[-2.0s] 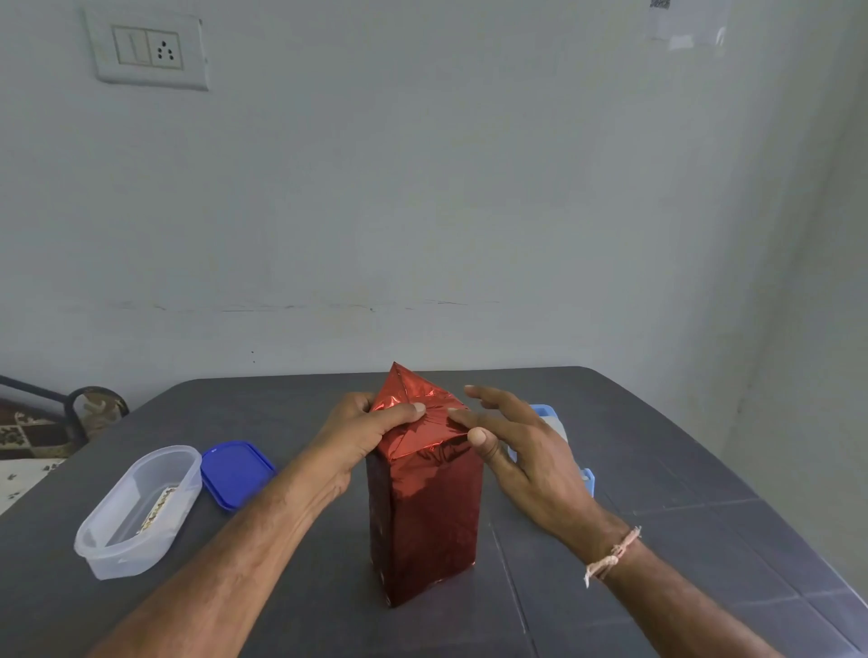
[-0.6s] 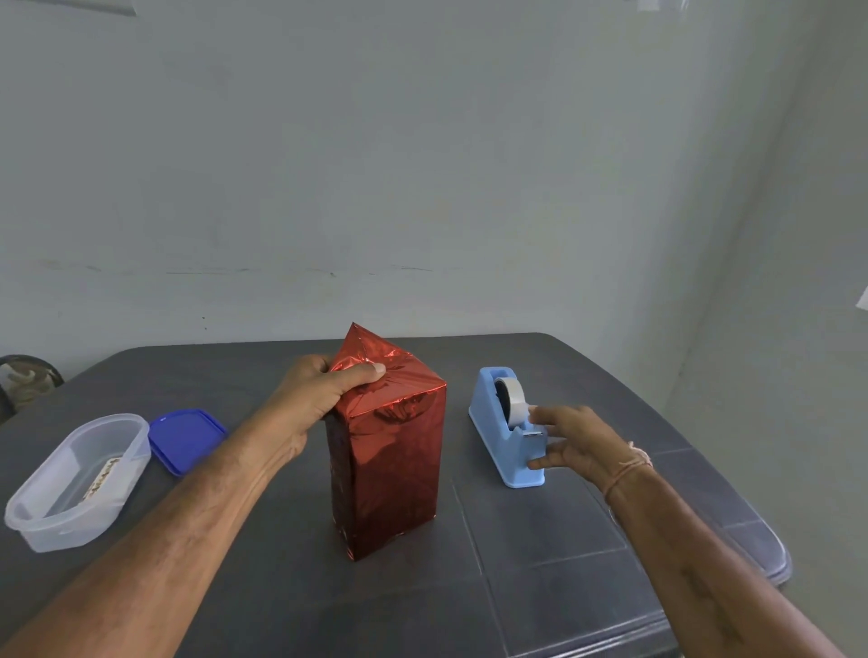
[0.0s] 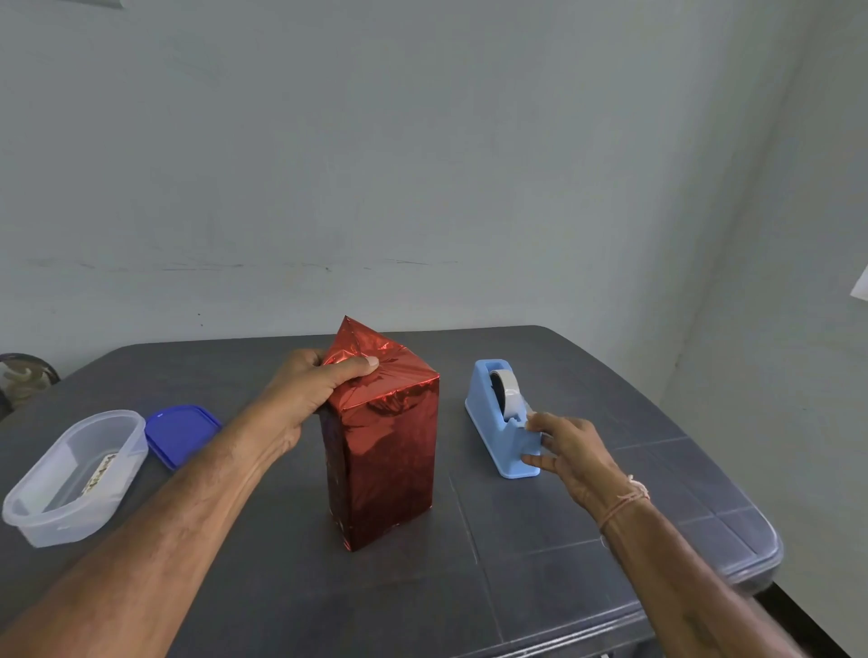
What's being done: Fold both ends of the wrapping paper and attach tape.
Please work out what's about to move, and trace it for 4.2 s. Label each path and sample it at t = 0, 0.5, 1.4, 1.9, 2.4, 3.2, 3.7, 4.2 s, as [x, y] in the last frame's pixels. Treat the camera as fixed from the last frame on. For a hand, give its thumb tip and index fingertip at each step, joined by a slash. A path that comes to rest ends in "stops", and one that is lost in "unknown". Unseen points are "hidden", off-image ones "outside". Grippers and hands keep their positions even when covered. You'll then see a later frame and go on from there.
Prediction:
piece of clear tape: hidden [532, 430] [532, 454] [398, 356] [385, 366] [396, 368] [384, 371] hidden
right hand: [524, 425]/[526, 432] [532, 432]/[529, 451] [530, 453]/[521, 466] [399, 339]/[412, 353] [384, 363]/[405, 360] [397, 360]/[427, 362] [381, 361]/[403, 372] [445, 339]/[443, 358]

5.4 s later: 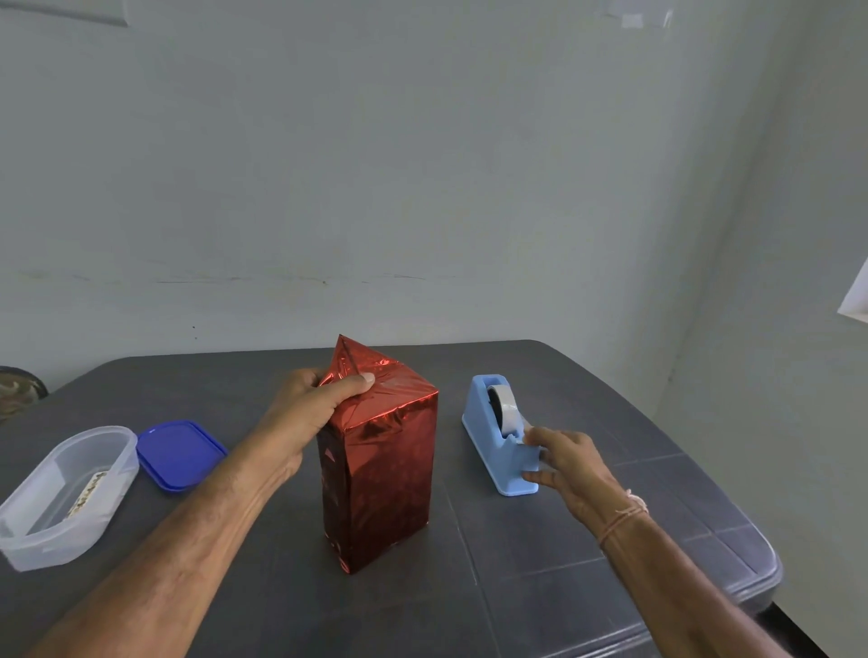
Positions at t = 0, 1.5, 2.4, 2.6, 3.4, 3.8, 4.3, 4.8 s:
box wrapped in red foil paper: [380, 461] [374, 461] [364, 472] stops
piece of clear tape: hidden [510, 434] [349, 393] [350, 399] [350, 416] [352, 417] [370, 406] [354, 405]
right hand: [521, 439]/[525, 446] [509, 443]/[499, 457] [343, 388]/[375, 403] [344, 396]/[374, 404] [342, 413]/[384, 401] [343, 410]/[389, 394] [377, 395]/[403, 388] [345, 397]/[402, 389]

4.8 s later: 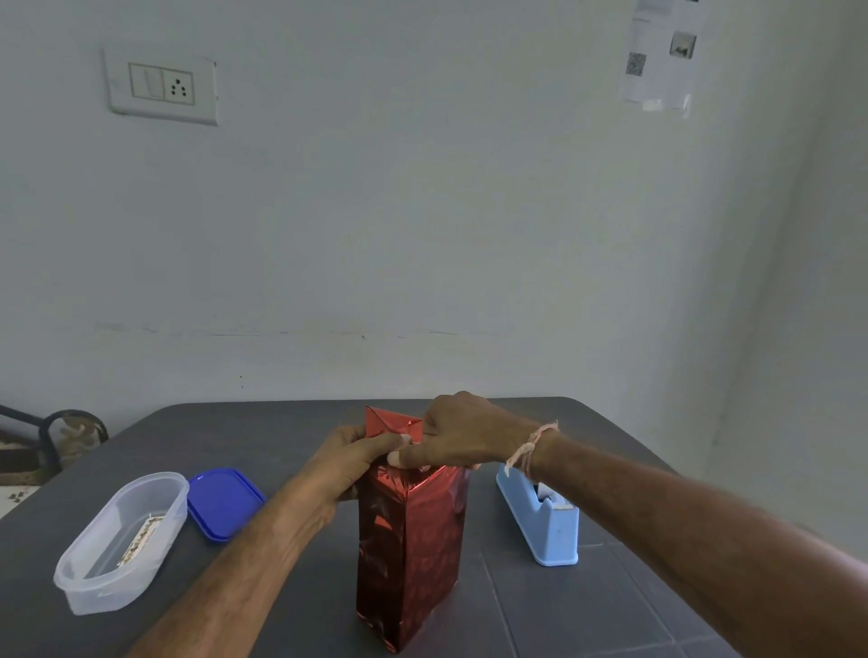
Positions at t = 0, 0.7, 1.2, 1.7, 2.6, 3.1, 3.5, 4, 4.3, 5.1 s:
box wrapped in red foil paper: [411, 532] [425, 526] [429, 529] [430, 533] [426, 545] stops
left hand: [408, 439]/[406, 447] [426, 445]/[421, 449] [419, 471]/[408, 431] [430, 494]/[413, 437] [420, 490]/[409, 449] [419, 488]/[417, 453] [415, 486]/[416, 456] [425, 487]/[416, 457] [423, 489]/[415, 468] [431, 487]/[435, 461]
right hand: [390, 455]/[445, 449] [433, 419]/[427, 424] [422, 406]/[423, 413] [412, 396]/[417, 402] [426, 432]/[431, 436] [426, 463]/[433, 467] [435, 463]/[441, 467] [441, 478]/[431, 456] [445, 481]/[445, 442] [444, 472]/[448, 462]

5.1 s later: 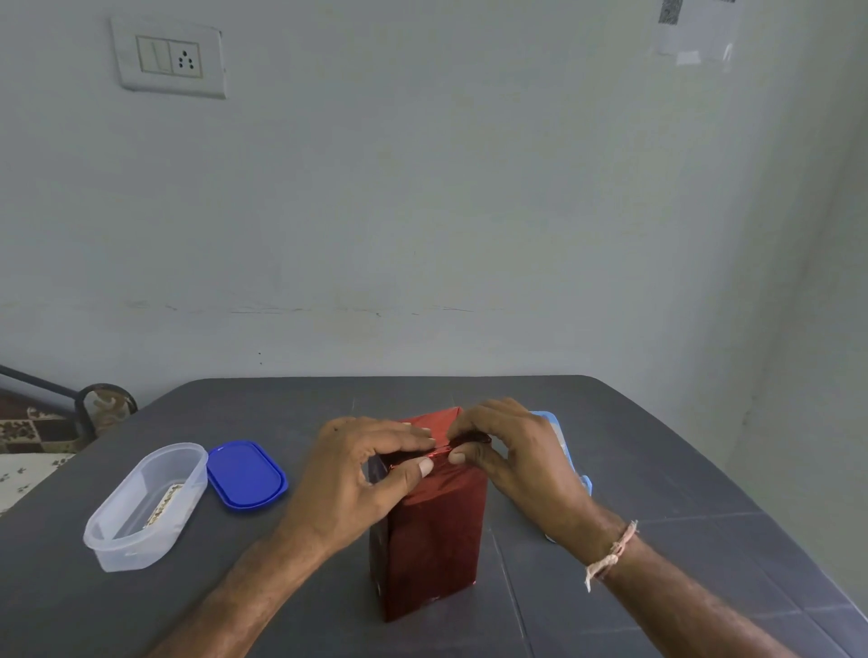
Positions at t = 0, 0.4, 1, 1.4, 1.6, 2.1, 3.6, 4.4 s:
left hand: [432, 462]/[438, 436] [418, 401]/[422, 407] [437, 437]/[444, 421] [440, 435]/[435, 416] [442, 434]/[438, 417] [428, 427]/[437, 408] [429, 440]/[434, 418] [429, 441]/[435, 420]
right hand: [448, 447]/[452, 438] [449, 443]/[445, 437] [454, 436]/[448, 430] [456, 432]/[445, 428] [444, 409]/[459, 433] [439, 430]/[447, 428] [569, 473]/[576, 477] [572, 491]/[575, 498]

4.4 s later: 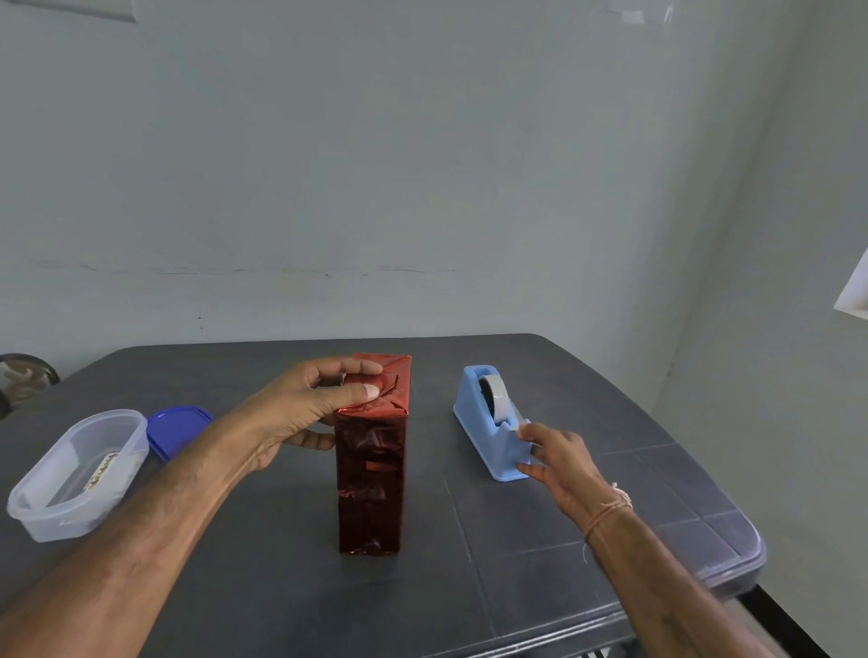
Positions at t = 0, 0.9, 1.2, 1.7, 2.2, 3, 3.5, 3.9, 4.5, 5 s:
piece of clear tape: [517, 423] [521, 438] [517, 456] [446, 372] [391, 349] [388, 363] [386, 367] stops
left hand: [380, 389]/[385, 369] [378, 388]/[385, 368] [377, 389]/[383, 368] [378, 387]/[382, 368] [379, 382]/[378, 360] [395, 387]/[371, 367] [391, 387]/[367, 366] stops
right hand: [516, 433]/[519, 440] [521, 445]/[514, 459] [514, 463]/[512, 473] [460, 376]/[448, 388] [399, 365]/[389, 364] [383, 359]/[411, 375] [381, 370]/[398, 388] [384, 374]/[402, 385] [376, 372]/[399, 375] [372, 375]/[399, 368]

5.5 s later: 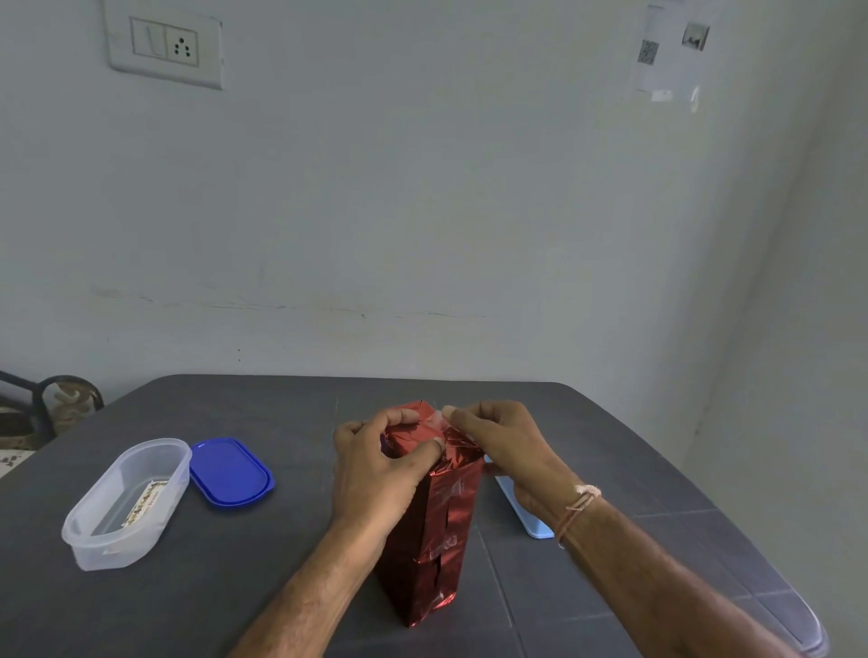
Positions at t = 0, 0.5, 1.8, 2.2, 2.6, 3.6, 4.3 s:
left hand: [439, 436]/[417, 411] [438, 439]/[418, 415] [429, 409]/[436, 401] [438, 403]/[437, 414] [430, 401]/[429, 415] [436, 403]/[433, 417] [433, 408]/[425, 420]

